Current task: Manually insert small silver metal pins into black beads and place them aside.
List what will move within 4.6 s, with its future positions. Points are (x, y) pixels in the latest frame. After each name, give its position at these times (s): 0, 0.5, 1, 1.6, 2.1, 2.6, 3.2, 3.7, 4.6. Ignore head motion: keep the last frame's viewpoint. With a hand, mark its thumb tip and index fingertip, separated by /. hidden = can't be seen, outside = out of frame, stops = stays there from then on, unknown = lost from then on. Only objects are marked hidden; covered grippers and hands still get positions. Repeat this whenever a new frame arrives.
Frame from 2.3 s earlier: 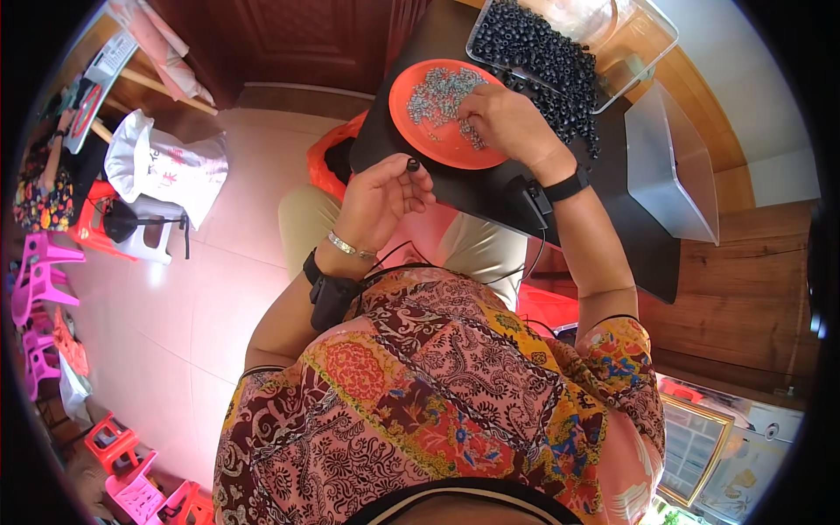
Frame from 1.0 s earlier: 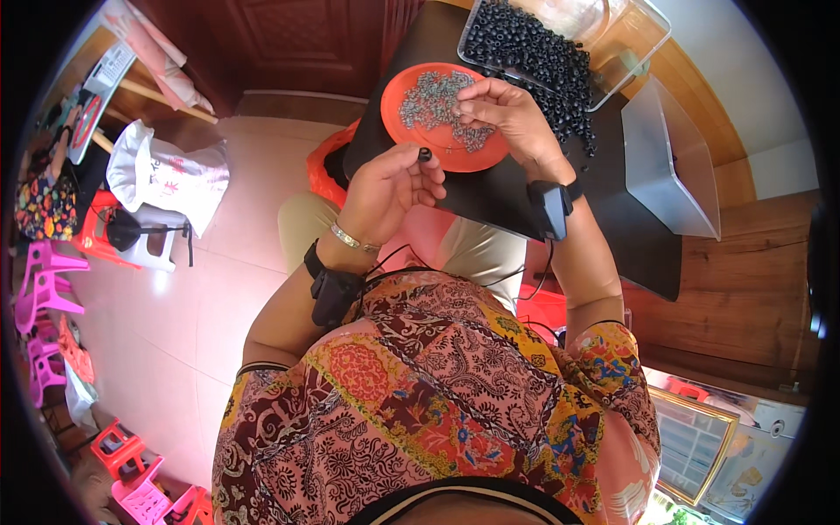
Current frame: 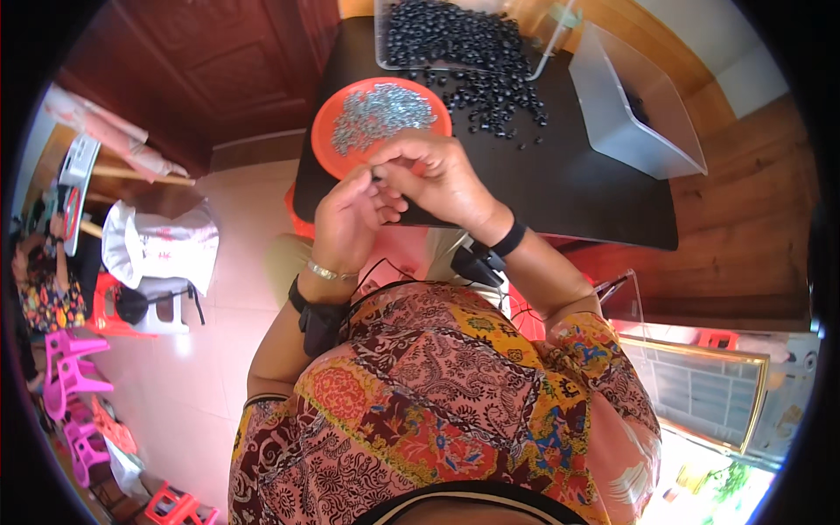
black hollow bead: (375, 175) (368, 183) (358, 184) (362, 187) (366, 185) (381, 165) (378, 174) stops
small silver metal pin: (373, 169) (365, 176) (358, 183) (362, 186) (366, 183) (381, 163) hidden hidden hidden
small black bead insert: hidden hidden hidden hidden (468, 116) (388, 146) (380, 166) (379, 170) (379, 174)
left hand: (362, 174)/(387, 173) (357, 175)/(382, 171) (344, 182)/(361, 189) (349, 186)/(366, 193) (352, 183)/(370, 192) (362, 163)/(387, 175) (359, 170)/(381, 182) (361, 171)/(379, 181) (357, 174)/(382, 167)
right hand: (383, 173)/(378, 168) (383, 183)/(378, 174) (461, 134)/(463, 123) (469, 135)/(473, 130) (472, 116)/(469, 115) (397, 141)/(386, 140) (392, 159)/(379, 154) (389, 170)/(379, 164) (385, 190)/(378, 162)

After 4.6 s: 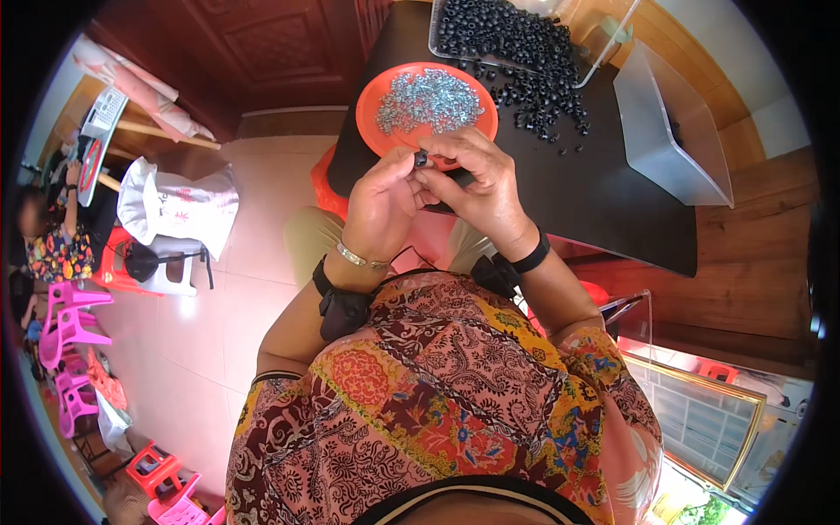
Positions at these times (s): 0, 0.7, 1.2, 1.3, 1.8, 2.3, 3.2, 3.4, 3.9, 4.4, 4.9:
black hollow bead: hidden hidden hidden hidden hidden hidden (508, 93) (478, 134) (434, 171) (425, 171) (420, 185)
left hand: (401, 155)/(426, 151) (409, 157)/(438, 156) (408, 159)/(435, 155) (409, 160)/(435, 156) (415, 163)/(433, 164) (398, 166)/(416, 174) (399, 164)/(420, 173) (417, 152)/(443, 160) (419, 161)/(446, 160) (410, 167)/(436, 168) (405, 178)/(429, 175)
right hand: (428, 174)/(426, 145) (430, 174)/(431, 148) (432, 174)/(434, 149) (432, 173)/(433, 150) (448, 162)/(452, 148) (645, 77)/(647, 66) (513, 105)/(510, 91) (484, 148)/(476, 123) (444, 179)/(430, 155) (435, 182)/(435, 165) (430, 193)/(420, 174)

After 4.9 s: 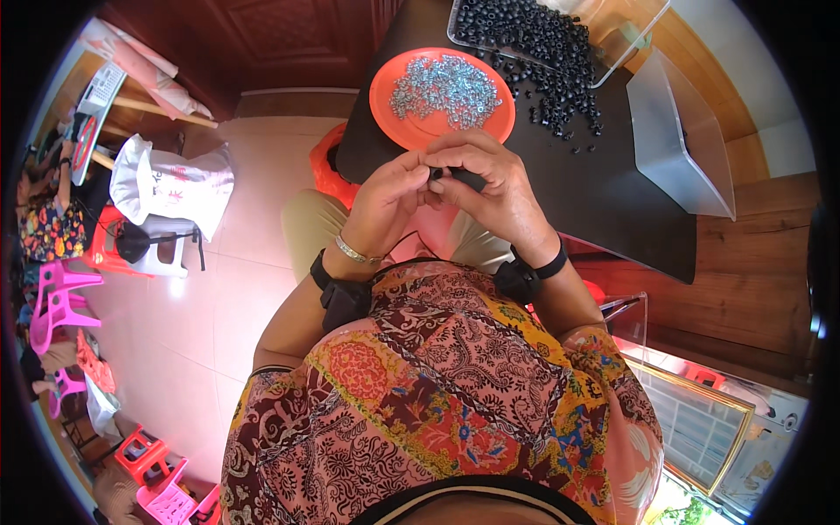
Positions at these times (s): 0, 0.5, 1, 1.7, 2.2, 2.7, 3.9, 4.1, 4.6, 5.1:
black hollow bead: (434, 173) (433, 173) (430, 173) (406, 162) (407, 161) (407, 159) (428, 161) (422, 159) (419, 165) (428, 162)
left hand: (420, 165)/(445, 164) (420, 166)/(448, 164) (416, 168)/(438, 173) (392, 159)/(408, 167) (393, 158)/(409, 167) (394, 157)/(410, 165) (415, 155)/(437, 166) (412, 156)/(428, 169) (408, 158)/(423, 173) (415, 154)/(430, 169)
right hand: (444, 183)/(437, 163) (443, 184)/(437, 164) (449, 173)/(444, 158) (480, 112)/(458, 102) (426, 116)/(429, 111) (420, 114)/(422, 110) (503, 144)/(505, 135) (563, 123)/(565, 114) (561, 132)/(560, 126) (531, 121)/(523, 115)

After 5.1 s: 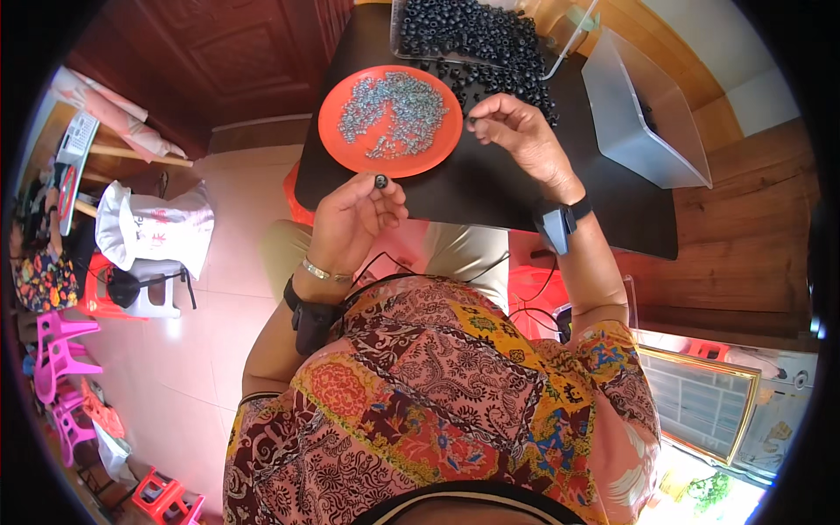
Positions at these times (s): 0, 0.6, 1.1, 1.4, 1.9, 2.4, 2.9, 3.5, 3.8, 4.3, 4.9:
black hollow bead: (381, 181) (392, 170) (394, 176) (390, 164) (394, 165) (396, 170) (401, 173) (399, 172) (393, 170) hidden hidden
small black bead insert: (471, 123) (406, 161) (396, 172) (394, 161) (396, 162) (400, 167) (403, 171) hidden hidden hidden hidden
left hand: (367, 175)/(384, 188) (375, 166)/(396, 174) (381, 170)/(397, 179) (374, 160)/(401, 162) (377, 160)/(406, 154) (381, 165)/(409, 160) (383, 166)/(410, 167) (386, 168)/(409, 163) (381, 166)/(404, 164) (383, 172)/(397, 177) (359, 174)/(385, 176)
right hand: (479, 124)/(471, 119) (417, 166)/(404, 156) (405, 170)/(395, 166) (403, 172)/(395, 159) (401, 181)/(395, 153) (404, 173)/(402, 160) (400, 184)/(403, 159) (402, 181)/(403, 160) (399, 182)/(396, 159) (402, 189)/(398, 170) (607, 53)/(615, 36)

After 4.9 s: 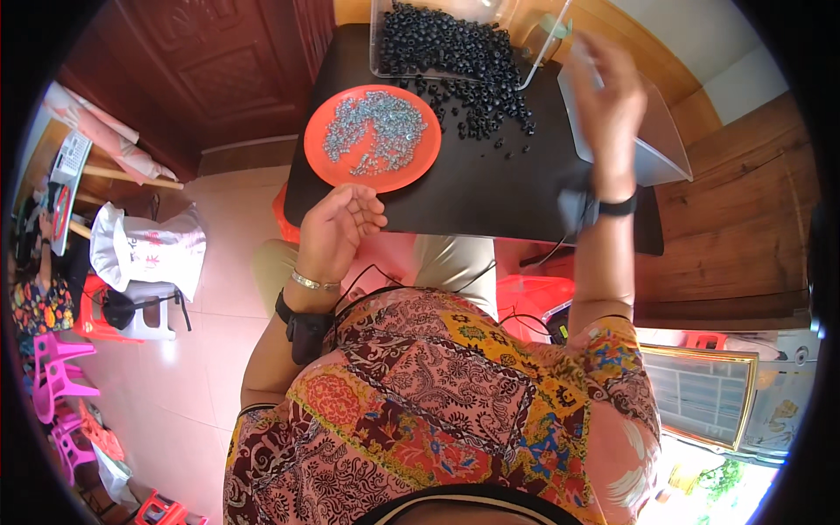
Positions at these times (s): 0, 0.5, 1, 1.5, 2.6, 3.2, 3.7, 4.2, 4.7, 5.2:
black hollow bead: hidden hidden hidden hidden (440, 114) (441, 97) (373, 176) (366, 192) (367, 195) (329, 185)
left hand: (344, 192)/(368, 193) (349, 189)/(374, 199) (353, 189)/(376, 199) (351, 193)/(374, 203) (356, 199)/(377, 205) (357, 198)/(381, 205) (359, 176)/(387, 167) (352, 185)/(382, 182) (353, 191)/(374, 200) (316, 183)/(336, 191)
right hand: (573, 56)/(580, 39) outside outside (237, 519)/(204, 489) (454, 121)/(445, 108) (451, 103)/(442, 94) (382, 184)/(374, 165) (372, 198)/(365, 182) (387, 185)/(385, 174) (380, 154)/(372, 148)

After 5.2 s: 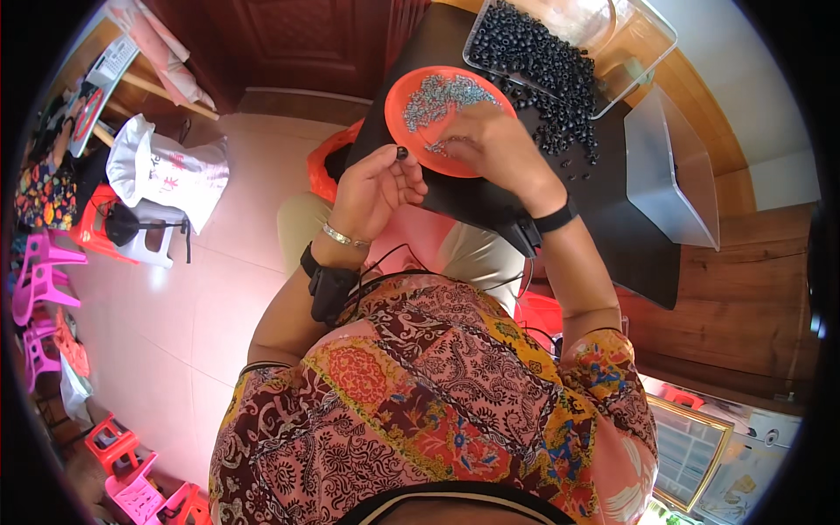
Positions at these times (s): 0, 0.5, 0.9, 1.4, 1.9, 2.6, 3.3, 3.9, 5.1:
black hollow bead: (402, 154) (404, 155) (404, 155) (403, 153) (427, 153) (422, 159) (418, 165) (419, 168) (464, 166)
small silver metal pin: hidden hidden hidden hidden (462, 123) (436, 156) (419, 164) (420, 166) hidden
small black bead insert: hidden hidden hidden hidden hidden hidden hidden (532, 140) (470, 159)
left hand: (388, 147)/(407, 161) (390, 148)/(409, 162) (390, 147)/(409, 163) (391, 148)/(410, 162) (413, 144)/(432, 164) (426, 158)/(442, 168) (405, 159)/(423, 173) (409, 162)/(424, 177) (450, 157)/(470, 171)
right hand: (460, 139)/(454, 130) (470, 131)/(465, 125) (457, 151)/(459, 146) (463, 146)/(459, 140) (469, 120)/(458, 121) (443, 163)/(440, 167) (529, 138)/(528, 130) (540, 143)/(537, 138) (478, 166)/(473, 155)

